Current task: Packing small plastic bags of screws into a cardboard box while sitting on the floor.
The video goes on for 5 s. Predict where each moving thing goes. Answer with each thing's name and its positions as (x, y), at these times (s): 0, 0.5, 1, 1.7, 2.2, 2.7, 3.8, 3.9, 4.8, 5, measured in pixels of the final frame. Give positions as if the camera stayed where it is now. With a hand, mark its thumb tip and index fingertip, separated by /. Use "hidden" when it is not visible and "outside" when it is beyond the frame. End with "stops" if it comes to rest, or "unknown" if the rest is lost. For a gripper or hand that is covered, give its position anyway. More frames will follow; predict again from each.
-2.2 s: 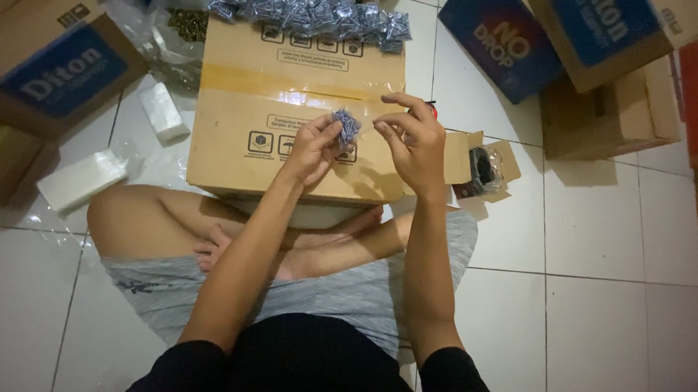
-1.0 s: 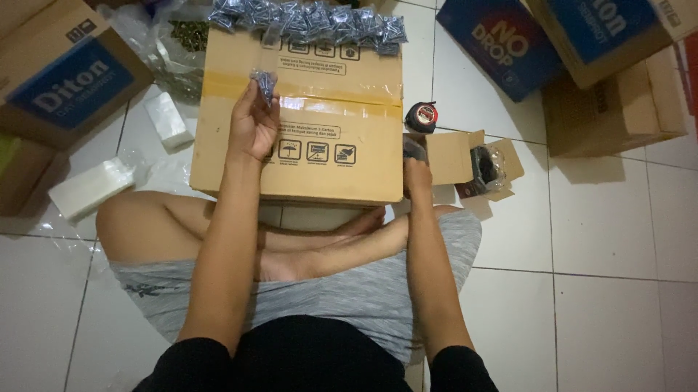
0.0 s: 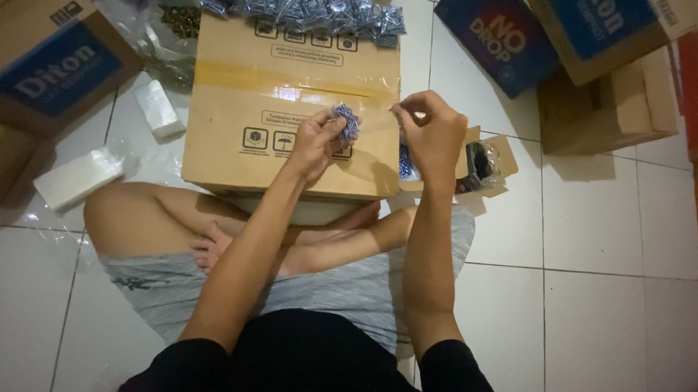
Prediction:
small clear plastic bag of screws: (346, 124) (351, 126) (290, 91) (269, 87) (273, 88) (322, 112) (371, 129) (363, 123) (243, 80) (248, 81)
small metal screw: (393, 109) (373, 105) hidden hidden hidden hidden hidden hidden hidden hidden
left hand: (343, 119)/(343, 112) (346, 119)/(350, 114) (279, 83)/(288, 77) (255, 83)/(263, 77) (259, 84)/(266, 79) (316, 108)/(318, 100) (368, 126)/(369, 117) (356, 119)/(359, 108) (231, 81)/(238, 77) (237, 83)/(245, 72)
right hand: (395, 111)/(402, 104) (377, 103)/(373, 111) (425, 125)/(423, 122) (398, 159)/(398, 167) (398, 157)/(397, 166) (418, 122)/(422, 114) (397, 120)/(393, 124) (429, 109)/(418, 106) (404, 165)/(402, 167) (400, 163)/(401, 159)

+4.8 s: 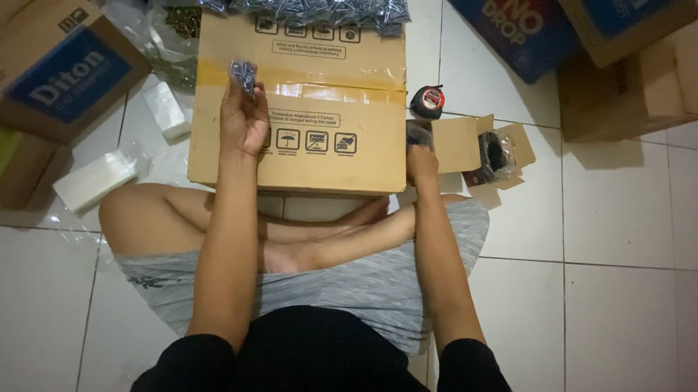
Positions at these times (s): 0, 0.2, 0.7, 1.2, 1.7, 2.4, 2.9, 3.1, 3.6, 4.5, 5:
small clear plastic bag of screws: (244, 76) (249, 77) (332, 108) (339, 116) (309, 100) (245, 73) (250, 76) (267, 85) (331, 114) (329, 112) (252, 76)
left hand: (232, 78)/(239, 73) (237, 79)/(246, 68) (326, 106)/(328, 93) (335, 113)/(336, 102) (298, 94)/(304, 83) (232, 73)/(240, 63) (237, 76)/(246, 63) (257, 83)/(264, 69) (325, 111)/(328, 98) (322, 113)/(330, 98) (240, 78)/(247, 73)
right hand: (413, 158)/(411, 160) (409, 156)/(411, 151) (417, 106)/(420, 98) (354, 128)/(355, 122) (406, 106)/(409, 97) (406, 159)/(411, 164) (407, 158)/(408, 161) (416, 149)/(420, 142) (360, 103)/(362, 100) (360, 110)/(362, 106) (415, 158)/(413, 159)

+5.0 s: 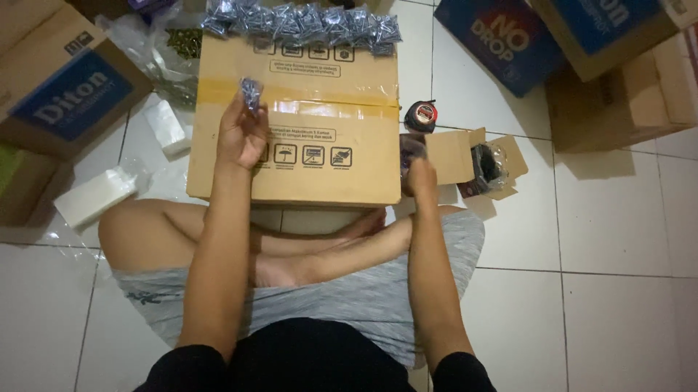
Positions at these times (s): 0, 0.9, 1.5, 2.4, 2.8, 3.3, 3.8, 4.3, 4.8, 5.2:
small clear plastic bag of screws: (251, 93) (264, 102) (329, 134) (308, 119) (246, 83) (251, 91) (259, 92) (326, 127) (327, 129) (322, 122)
left hand: (240, 95)/(247, 90) (254, 102)/(257, 91) (326, 135)/(326, 120) (299, 115)/(302, 107) (234, 85)/(243, 76) (239, 90)/(250, 82) (248, 93)/(258, 84) (321, 125)/(322, 112) (321, 125)/(323, 113) (317, 122)/(317, 110)
right hand: (411, 169)/(409, 170) (403, 172)/(405, 173) (388, 127)/(381, 124) (411, 107)/(403, 105) (403, 170)/(409, 174) (407, 170)/(412, 175) (408, 161)/(412, 160) (392, 123)/(394, 120) (348, 130)/(354, 130) (343, 114)/(344, 118)

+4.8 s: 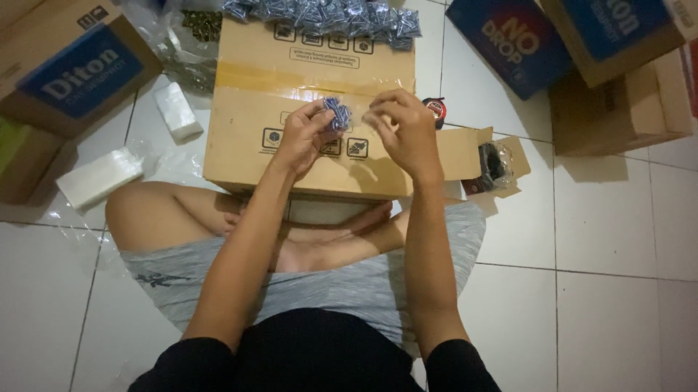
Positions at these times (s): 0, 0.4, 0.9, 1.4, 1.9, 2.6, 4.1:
small clear plastic bag of screws: (337, 115) (333, 107) (267, 52) (271, 65) (284, 74) (335, 106) (303, 94)
left hand: (332, 110)/(334, 99) (328, 108)/(329, 96) (255, 53)/(264, 49) (261, 65)/(265, 57) (275, 71)/(275, 62) (331, 104)/(330, 92) (293, 93)/(295, 84)
right hand: (362, 116)/(369, 116) (360, 99)/(360, 103) (422, 145)/(421, 142) (406, 158)/(409, 166) (416, 155)/(415, 156) (372, 85)/(355, 86) (406, 155)/(405, 161)

